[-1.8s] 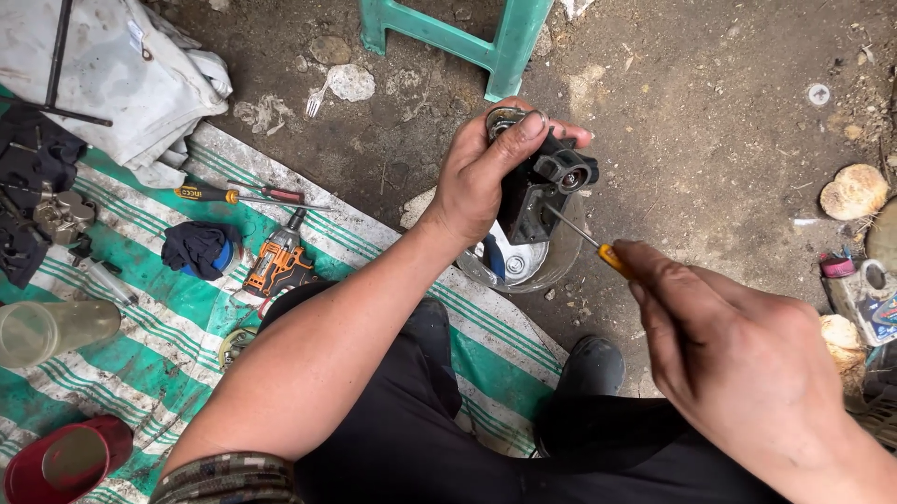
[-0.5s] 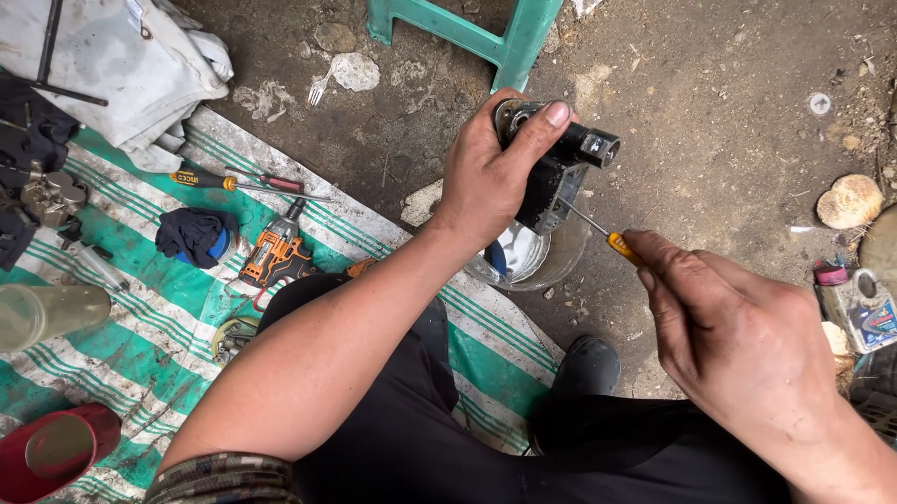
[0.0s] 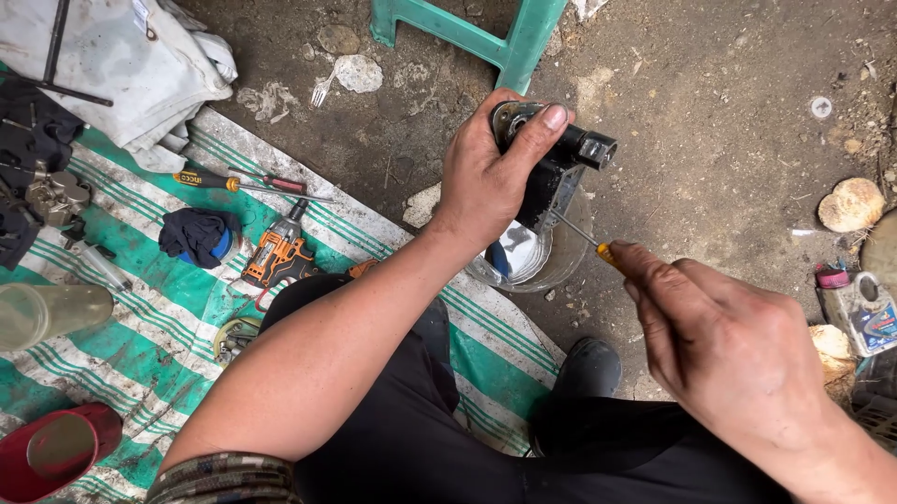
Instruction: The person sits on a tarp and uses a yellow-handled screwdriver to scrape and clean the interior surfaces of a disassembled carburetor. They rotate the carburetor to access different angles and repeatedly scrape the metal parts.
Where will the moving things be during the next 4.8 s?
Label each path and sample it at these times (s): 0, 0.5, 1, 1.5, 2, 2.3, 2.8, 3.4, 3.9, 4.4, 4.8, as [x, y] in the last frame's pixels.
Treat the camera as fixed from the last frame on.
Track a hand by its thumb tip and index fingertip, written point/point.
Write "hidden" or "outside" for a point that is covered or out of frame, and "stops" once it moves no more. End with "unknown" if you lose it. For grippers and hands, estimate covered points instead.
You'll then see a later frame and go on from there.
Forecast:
black metal carburetor body: [552, 165] [552, 164] [548, 175] [553, 184] [555, 188] [555, 193] [555, 192] [554, 204] stops
small yellow-handled screwdriver: [607, 253] [609, 250] [656, 221] [659, 227] [667, 224] [634, 224] [633, 222] [634, 222] [625, 224] [661, 218] [653, 222]
left hand: [557, 113]/[543, 129] [554, 112]/[538, 126] [553, 123]/[556, 129] [563, 135]/[558, 143] [568, 141]/[561, 153] [571, 146]/[566, 157] [568, 145]/[568, 149] [569, 164]/[564, 173] [568, 162]/[528, 154] stops
right hand: [640, 290]/[611, 244] [641, 286]/[614, 239] [692, 246]/[665, 212] [702, 243]/[672, 216] [707, 234]/[682, 210] [674, 237]/[641, 215] [674, 241]/[641, 217] [680, 244]/[645, 211] [667, 248]/[632, 211] [700, 232]/[674, 208] [697, 227]/[669, 209]

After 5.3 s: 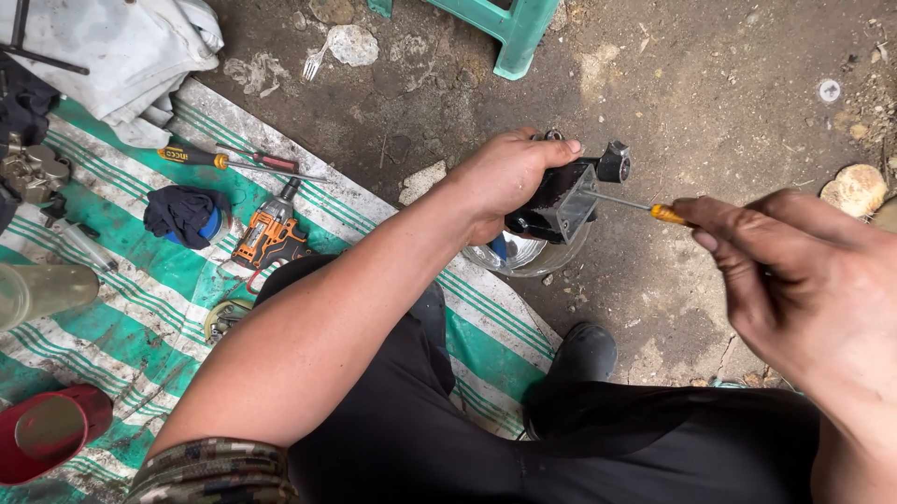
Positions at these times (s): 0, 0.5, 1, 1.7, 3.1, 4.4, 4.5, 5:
black metal carburetor body: [559, 195] [558, 194] [560, 195] [564, 200] [562, 201] [500, 224] [501, 227] [504, 239]
small yellow-handled screwdriver: [664, 214] [662, 215] [663, 213] [649, 212] [679, 216] [693, 214] [696, 220] [686, 212]
left hand: [582, 146]/[557, 141] [576, 146]/[534, 132] [578, 146]/[533, 131] [586, 154]/[578, 174] [585, 154]/[578, 168] [522, 217]/[514, 198] [507, 208]/[513, 178] [508, 239]/[520, 241]
right hand: [706, 222]/[683, 200] [706, 226]/[678, 201] [704, 220]/[681, 196] [692, 223]/[668, 196] [721, 229]/[704, 201] [718, 230]/[721, 241] [722, 236]/[724, 249] [729, 220]/[708, 244]

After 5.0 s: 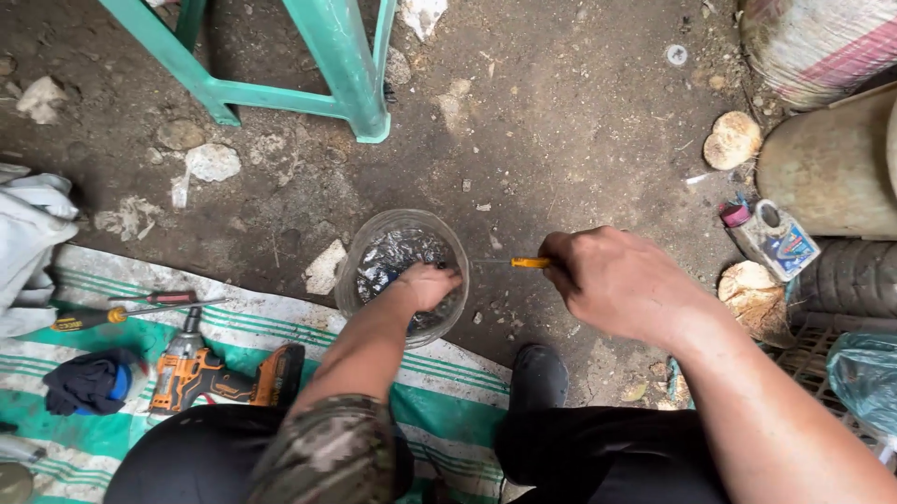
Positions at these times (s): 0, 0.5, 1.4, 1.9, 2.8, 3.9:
black metal carburetor body: [437, 287] [396, 265] [394, 272] [411, 286] [424, 296] [425, 304]
small yellow-handled screwdriver: [527, 262] hidden hidden [540, 281] [516, 292] [509, 296]
left hand: [440, 287]/[454, 283] [398, 261]/[389, 234] [397, 243]/[393, 222] [417, 246]/[420, 239] [434, 255]/[428, 264] [452, 266]/[423, 260]
right hand: [561, 262]/[559, 283] [469, 291]/[469, 298] [486, 294]/[488, 287] [550, 298]/[545, 289] [527, 305]/[505, 284] [519, 306]/[494, 288]

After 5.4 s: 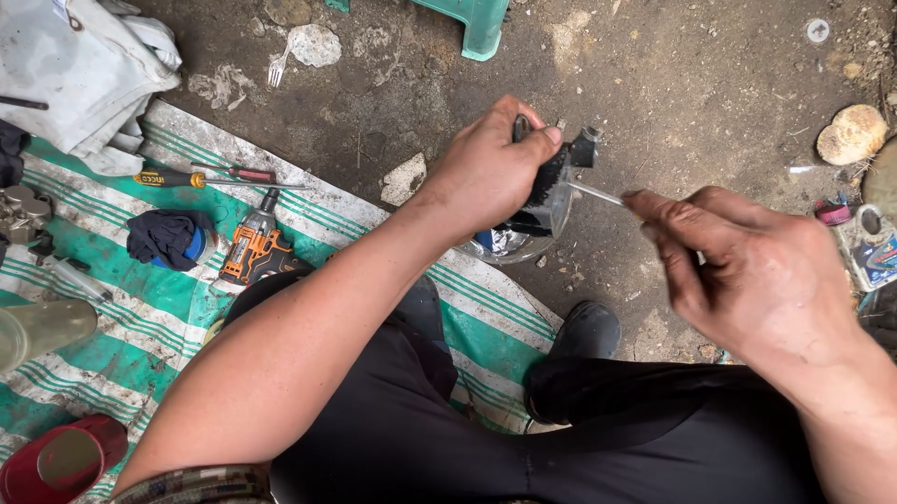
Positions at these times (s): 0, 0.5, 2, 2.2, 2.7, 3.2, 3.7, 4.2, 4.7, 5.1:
black metal carburetor body: [547, 182] [540, 183] [511, 162] [519, 162] [534, 170] [537, 175] [538, 179] [533, 185] stops
small yellow-handled screwdriver: [634, 207] [616, 218] [623, 208] [663, 213] [624, 210] [615, 211] [629, 214] [686, 210] [649, 199] [646, 186]
left hand: [555, 129]/[542, 145] [542, 132]/[536, 141] [521, 111]/[514, 115] [528, 95]/[518, 115] [536, 115]/[531, 128] [530, 118]/[538, 134] [534, 121]/[539, 138] [530, 128]/[539, 146] [572, 134]/[543, 152] [579, 127]/[542, 150]
right hand: [661, 223]/[628, 195] [652, 236]/[616, 207] [634, 224]/[618, 203] [665, 224]/[656, 192] [633, 222]/[618, 190] [622, 221]/[612, 195] [635, 220]/[627, 194] [685, 207]/[671, 193] [654, 205]/[635, 188] [651, 193]/[636, 175]

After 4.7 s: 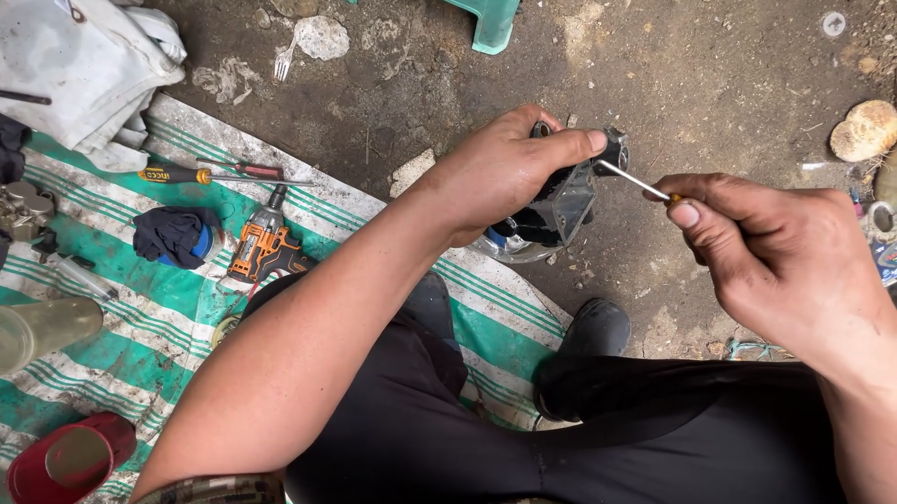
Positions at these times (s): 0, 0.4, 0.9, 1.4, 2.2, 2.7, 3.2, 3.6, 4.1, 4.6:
black metal carburetor body: [562, 190] [564, 187] [574, 190] [572, 191] [567, 193] [555, 191] [548, 174] [531, 138] [528, 128] [563, 173]
small yellow-handled screwdriver: [674, 200] [672, 187] [683, 196] [685, 198] [676, 195] [715, 216] hidden hidden hidden [756, 198]
left hand: [600, 134]/[566, 151] [608, 128]/[565, 149] [625, 146]/[576, 145] [624, 147]/[575, 145] [623, 147]/[571, 152] [602, 110]/[564, 132] [573, 76]/[585, 121] [524, 37]/[557, 73] [531, 50]/[530, 88] [594, 116]/[598, 121]
right hand: [680, 207]/[659, 188] [678, 194]/[662, 176] [690, 204]/[672, 188] [688, 205]/[673, 187] [679, 202]/[666, 186] [717, 222]/[702, 205] [549, 208]/[546, 212] [475, 140]/[473, 137] [596, 151]/[574, 132] [744, 208]/[725, 182]

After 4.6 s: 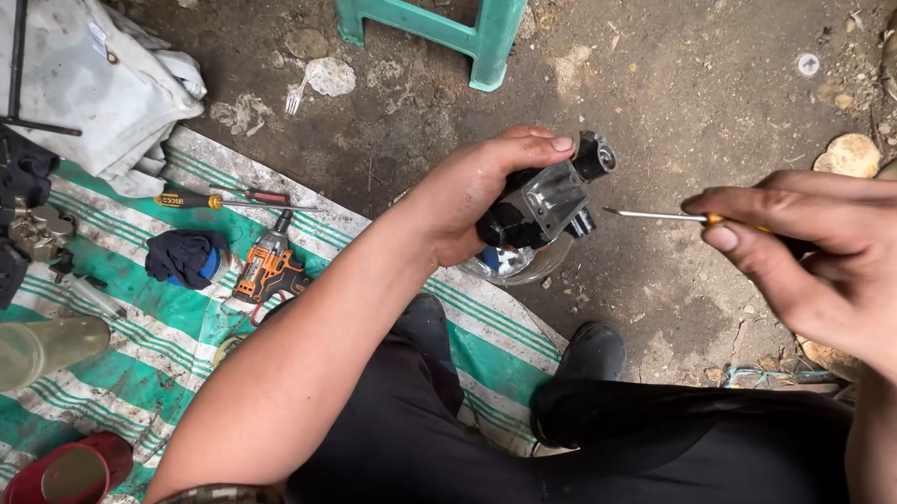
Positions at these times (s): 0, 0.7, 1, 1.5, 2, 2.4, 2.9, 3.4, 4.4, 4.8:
black metal carburetor body: [544, 196] [575, 180] [586, 106] [594, 65] [555, 63] [546, 84] [551, 92] [556, 102] stops
small yellow-handled screwdriver: [715, 218] [675, 168] [650, 159] [751, 171] [639, 204] [606, 176] [595, 188] [598, 189] [594, 194] [592, 194]
left hand: [567, 145]/[575, 150] [554, 128]/[572, 113] [564, 99]/[548, 52] [547, 27]/[582, 34] [490, 2]/[550, 14] [501, 27]/[552, 35] [507, 35]/[552, 48] [513, 42]/[557, 59] [514, 45]/[558, 69] [509, 49]/[552, 71]
right hand: [705, 227]/[687, 204] [623, 196]/[620, 176] [591, 160]/[596, 160] [702, 162]/[675, 144] [628, 226]/[607, 184] [600, 193]/[579, 148] [596, 214]/[579, 157] [595, 214]/[582, 161] [594, 218]/[580, 171] [590, 225]/[579, 175]

